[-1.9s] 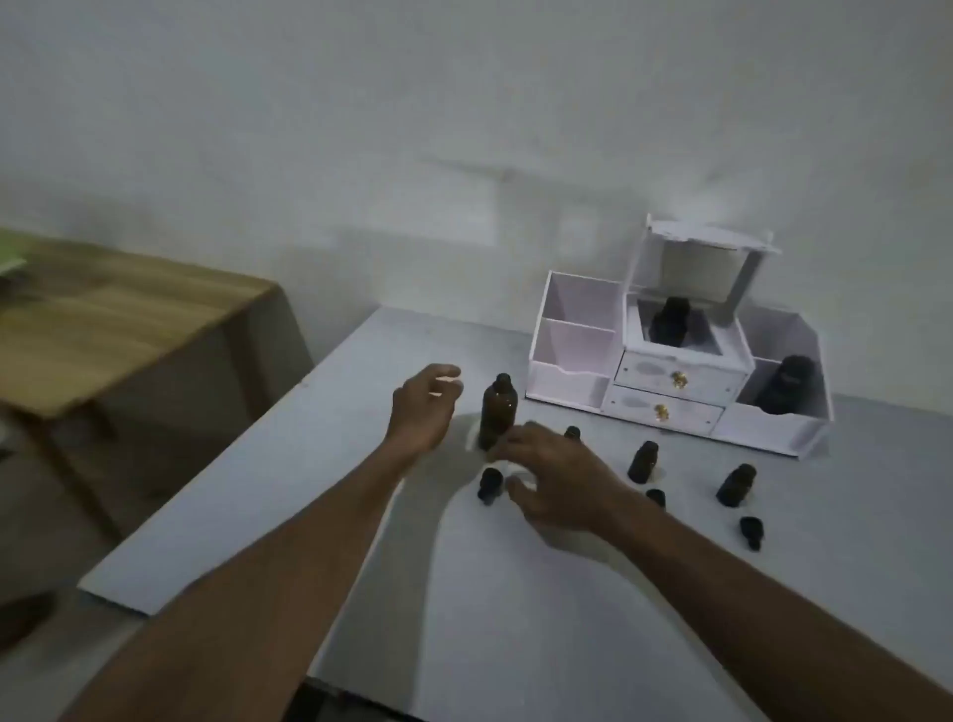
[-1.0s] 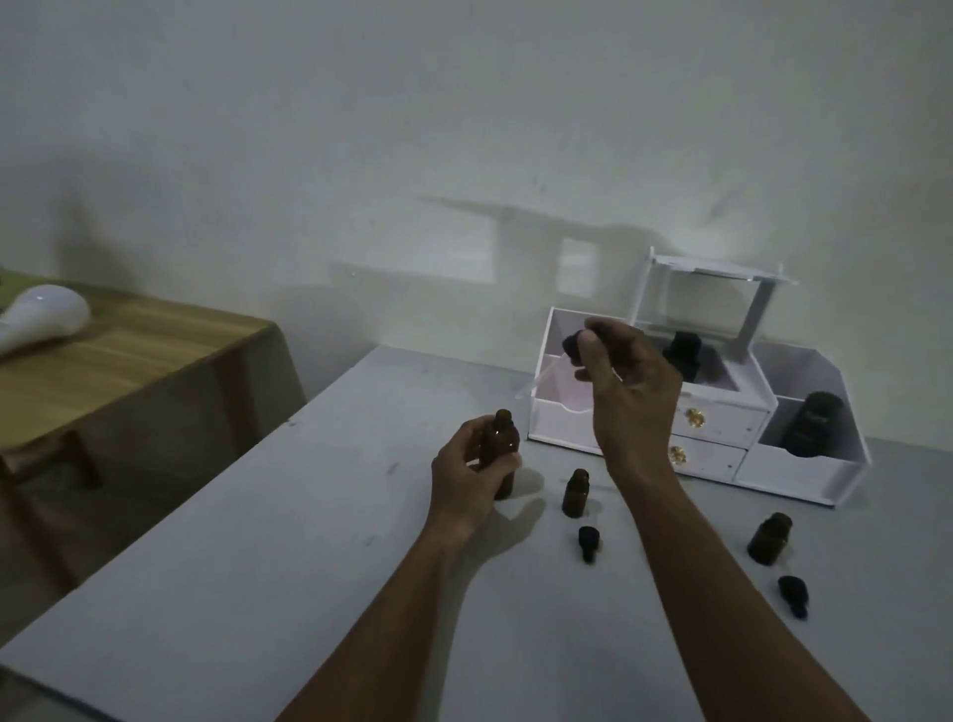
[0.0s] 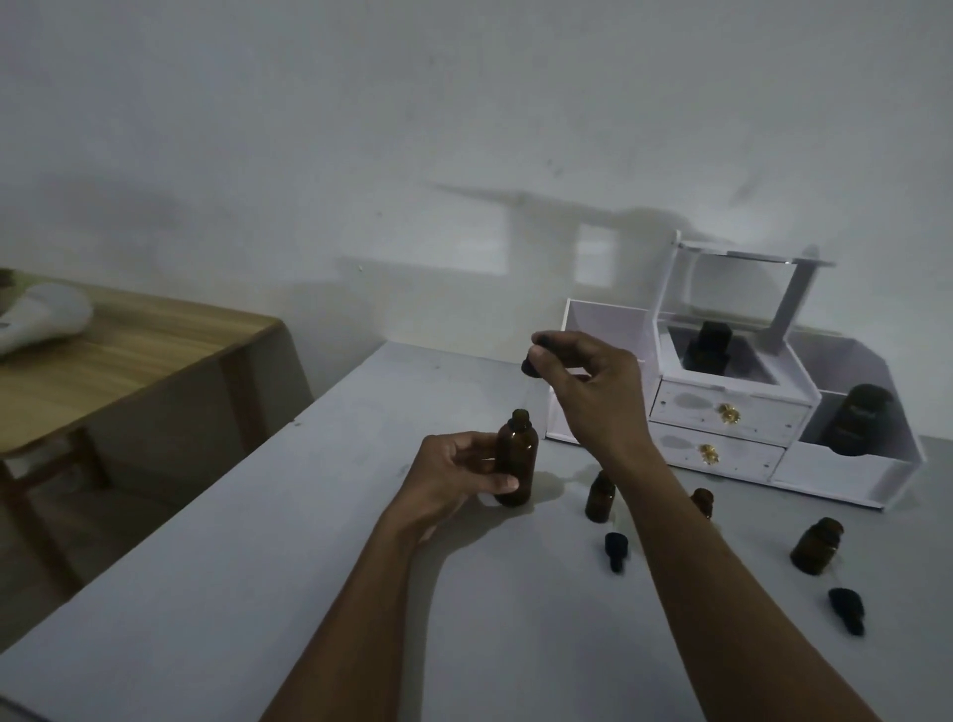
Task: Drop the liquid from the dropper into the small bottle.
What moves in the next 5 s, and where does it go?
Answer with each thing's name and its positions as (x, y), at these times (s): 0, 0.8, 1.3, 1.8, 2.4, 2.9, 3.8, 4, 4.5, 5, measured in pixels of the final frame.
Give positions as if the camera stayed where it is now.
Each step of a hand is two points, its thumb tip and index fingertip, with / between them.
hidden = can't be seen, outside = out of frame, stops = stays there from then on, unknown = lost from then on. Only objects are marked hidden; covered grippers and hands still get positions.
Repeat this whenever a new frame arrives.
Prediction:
large black-capped glass dropper: (532, 365) (521, 414) (520, 416) (533, 368) (670, 363) (667, 391) (643, 405) (643, 407) (645, 413) (659, 395)
left hand: (517, 488)/(508, 440) (517, 489)/(511, 441) (520, 483)/(512, 441) (515, 486)/(508, 441) (553, 482)/(547, 452) (601, 515)/(584, 462) (601, 509)/(589, 471) (603, 508)/(589, 472) (601, 509)/(592, 472) (604, 514)/(588, 462)
right hand: (537, 347)/(534, 335) (520, 392)/(516, 389) (521, 394)/(517, 393) (539, 348)/(534, 344) (681, 344)/(673, 331) (675, 372)/(670, 364) (648, 386)/(644, 378) (648, 387)/(641, 380) (649, 391)/(645, 392) (660, 370)/(660, 366)

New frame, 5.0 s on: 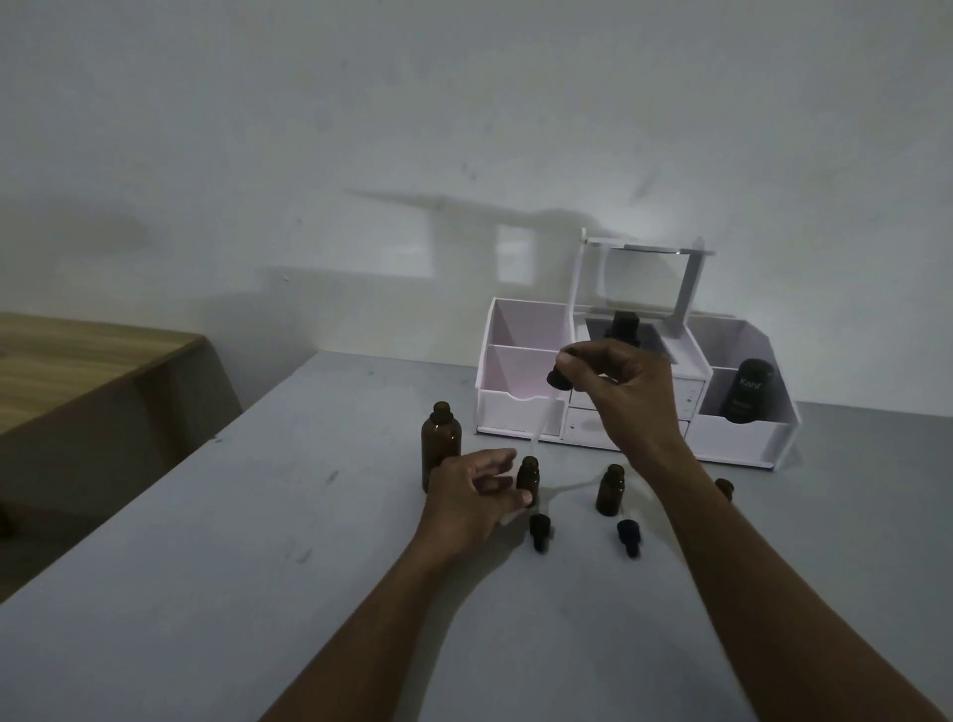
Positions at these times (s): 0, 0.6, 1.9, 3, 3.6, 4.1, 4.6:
large black-capped glass dropper: (560, 378) (495, 325) (438, 411) (440, 347) (557, 345) (561, 376) (551, 383)
left hand: (527, 498)/(512, 451) (426, 469)/(410, 420) (428, 466)/(426, 430) (428, 471)/(425, 429) (520, 496)/(508, 465) (520, 498)/(515, 458) (522, 492)/(518, 462)
right hand: (561, 355)/(560, 351) (503, 305)/(503, 296) (436, 385)/(432, 384) (441, 325)/(439, 324) (562, 321)/(557, 312) (563, 352)/(561, 349) (552, 360)/(548, 355)

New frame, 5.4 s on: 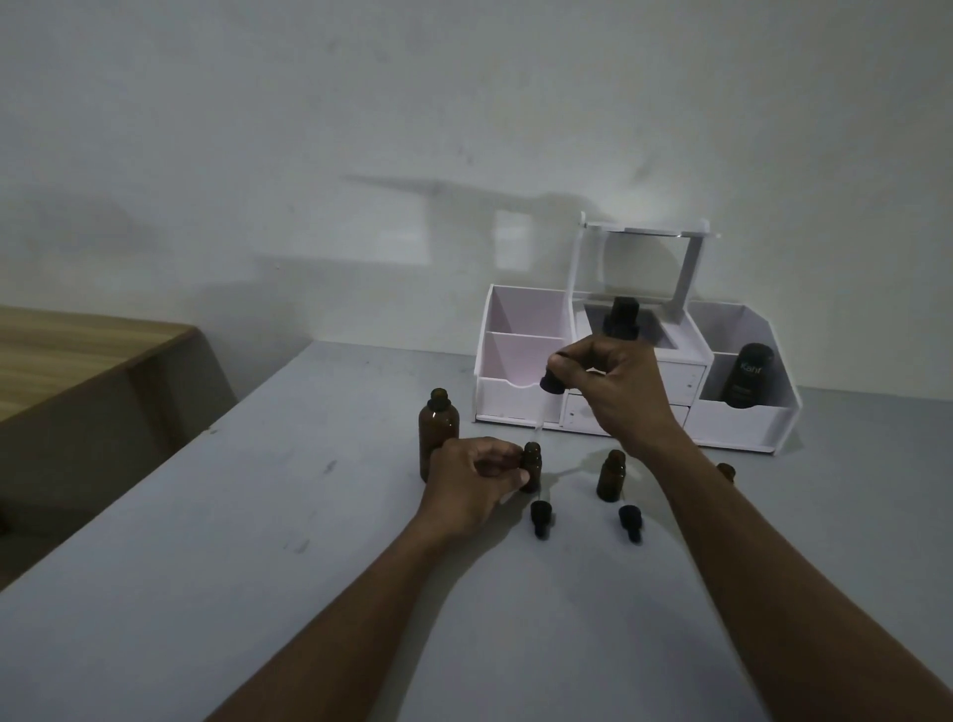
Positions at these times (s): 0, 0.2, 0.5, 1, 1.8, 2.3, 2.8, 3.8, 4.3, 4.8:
large black-capped glass dropper: (552, 383) (547, 380) (553, 337) (492, 320) (438, 397) (437, 397) (450, 307) (570, 351) (552, 366) (552, 365)
left hand: (522, 475)/(518, 448) (524, 474)/(520, 447) (502, 475)/(501, 457) (454, 449)/(424, 404) (444, 448)/(429, 410) (442, 448)/(429, 409) (437, 442)/(407, 394) (533, 485)/(518, 440) (531, 480)/(527, 448) (529, 481)/(527, 450)
right hand: (550, 358)/(548, 361) (545, 358)/(542, 357) (560, 316)/(558, 307) (500, 301)/(500, 291) (434, 374)/(433, 368) (435, 372)/(434, 375) (450, 284)/(447, 277) (572, 330)/(572, 322) (552, 343)/(549, 340) (551, 343)/(549, 341)

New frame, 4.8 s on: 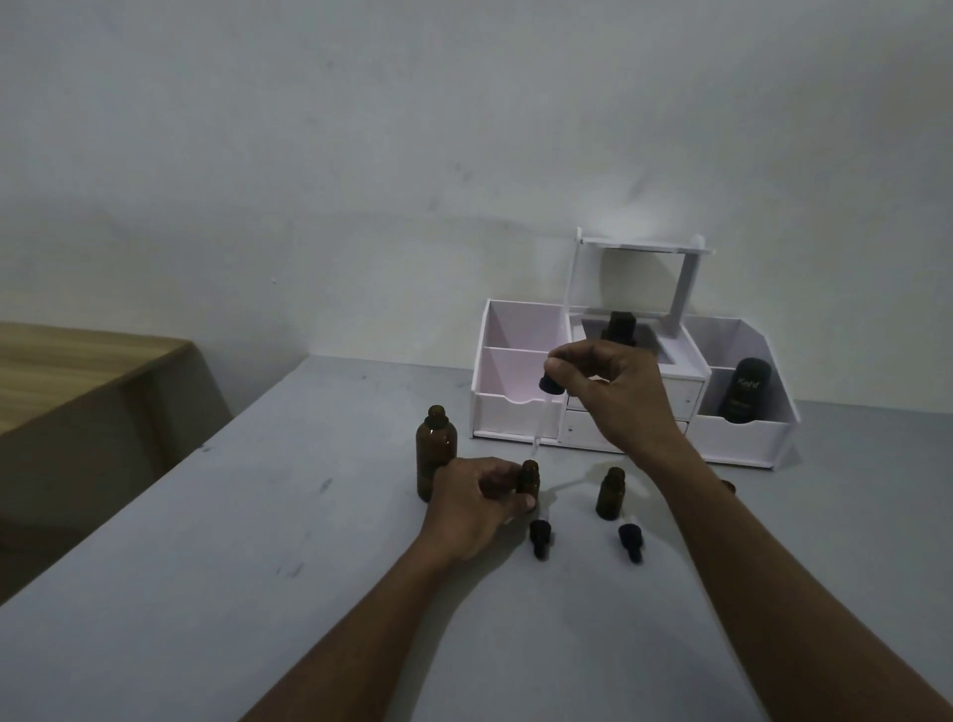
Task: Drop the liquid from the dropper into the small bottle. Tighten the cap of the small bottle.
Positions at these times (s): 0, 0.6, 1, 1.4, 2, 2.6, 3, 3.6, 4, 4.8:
large black-capped glass dropper: (551, 383) (552, 383) (549, 390) (550, 396) (546, 353) (481, 331) (465, 333) (442, 376) (435, 414) (436, 411)
small black dropper cap: (541, 536) (541, 536) (541, 536) (541, 536) (541, 536) (541, 536) (541, 536) (541, 536) (541, 536) (558, 489)
left hand: (529, 500)/(526, 467) (530, 497)/(525, 465) (529, 496)/(524, 465) (529, 500)/(523, 468) (491, 510)/(481, 482) (449, 478)/(430, 433) (430, 484)/(421, 438) (436, 478)/(425, 438) (435, 479)/(420, 436) (501, 511)/(490, 471)
right hand: (549, 361)/(548, 359) (550, 358)/(548, 357) (546, 366)/(545, 367) (548, 372)/(545, 374) (553, 332)/(551, 325) (486, 311)/(485, 301) (470, 312)/(468, 306) (440, 356)/(439, 348) (432, 395)/(436, 370) (553, 497)/(538, 480)

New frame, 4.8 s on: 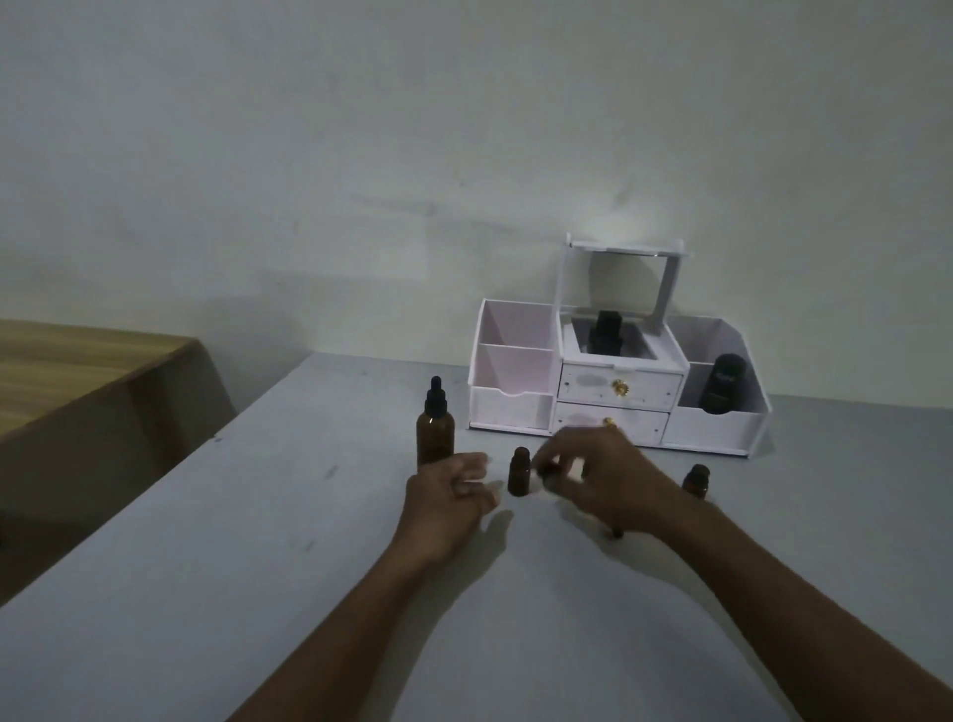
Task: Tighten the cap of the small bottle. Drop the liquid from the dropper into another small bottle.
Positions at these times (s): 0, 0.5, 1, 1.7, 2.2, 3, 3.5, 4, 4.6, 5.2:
large black-capped glass dropper: (435, 400) (435, 400) (435, 400) (435, 400) (435, 400) (435, 400) (435, 400) (435, 400) (436, 405) (436, 370)
small black dropper cap: (548, 472) (535, 421) (527, 442) (523, 448) (524, 447) (524, 444) (524, 449) hidden hidden hidden
left hand: (496, 493)/(486, 457) (540, 478)/(516, 448) (530, 476)/(525, 450) (530, 481)/(528, 453) (527, 483)/(528, 457) (532, 485)/(531, 461) (532, 492)/(517, 455) (433, 458)/(401, 425) (447, 460)/(427, 426) (445, 462)/(420, 425)
right hand: (543, 479)/(529, 464) (535, 416)/(533, 401) (514, 443)/(521, 431) (519, 452)/(520, 420) (513, 448)/(521, 423) (515, 450)/(521, 419) (519, 453)/(522, 423) (459, 388)/(464, 361) (437, 388)/(439, 381) (434, 352)/(435, 350)

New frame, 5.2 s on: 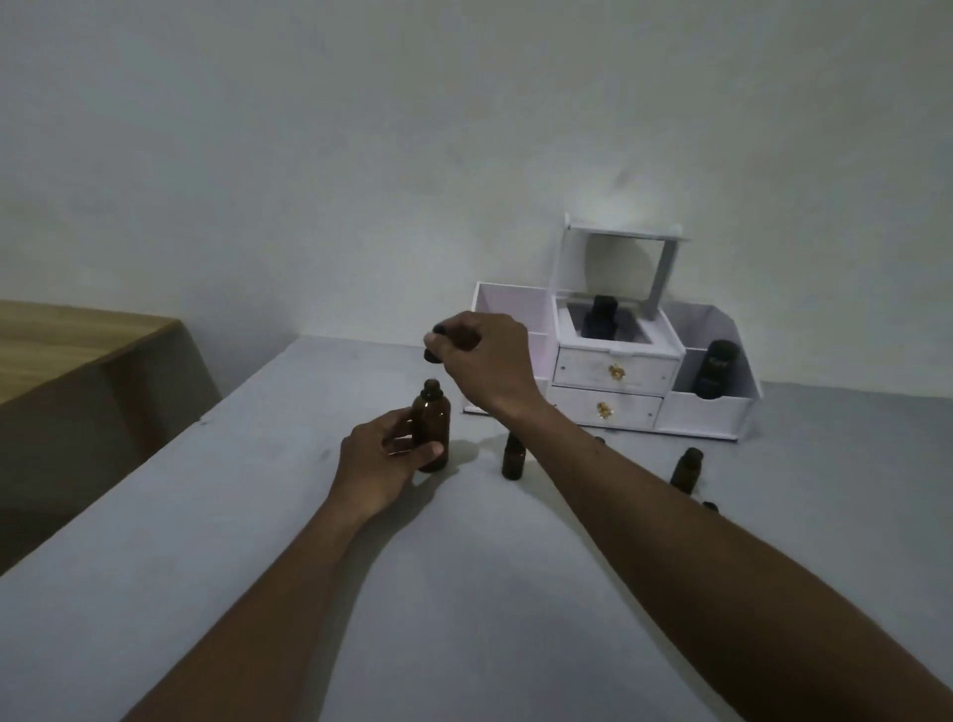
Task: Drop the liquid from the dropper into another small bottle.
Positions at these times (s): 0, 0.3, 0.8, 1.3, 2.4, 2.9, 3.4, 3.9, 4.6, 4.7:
large black-capped glass dropper: (435, 351) (498, 252) (654, 331) (650, 363) (625, 380) (627, 379) (586, 326) (482, 305) (434, 340) (430, 357)
left hand: (441, 445)/(416, 409) (446, 456)/(395, 404) (588, 491)/(570, 454) (602, 477)/(578, 436) (595, 470)/(584, 444) (596, 472)/(585, 444) (500, 489)/(496, 472) (426, 447)/(398, 407) (426, 458)/(418, 422) (426, 458)/(418, 421)
right hand: (432, 334)/(434, 332) (502, 232)/(502, 228) (653, 310)/(651, 302) (648, 339)/(652, 334) (626, 360)/(624, 359) (627, 356)/(625, 356) (597, 309)/(598, 294) (490, 289)/(492, 274) (431, 321)/(433, 314) (428, 340)/(429, 332)

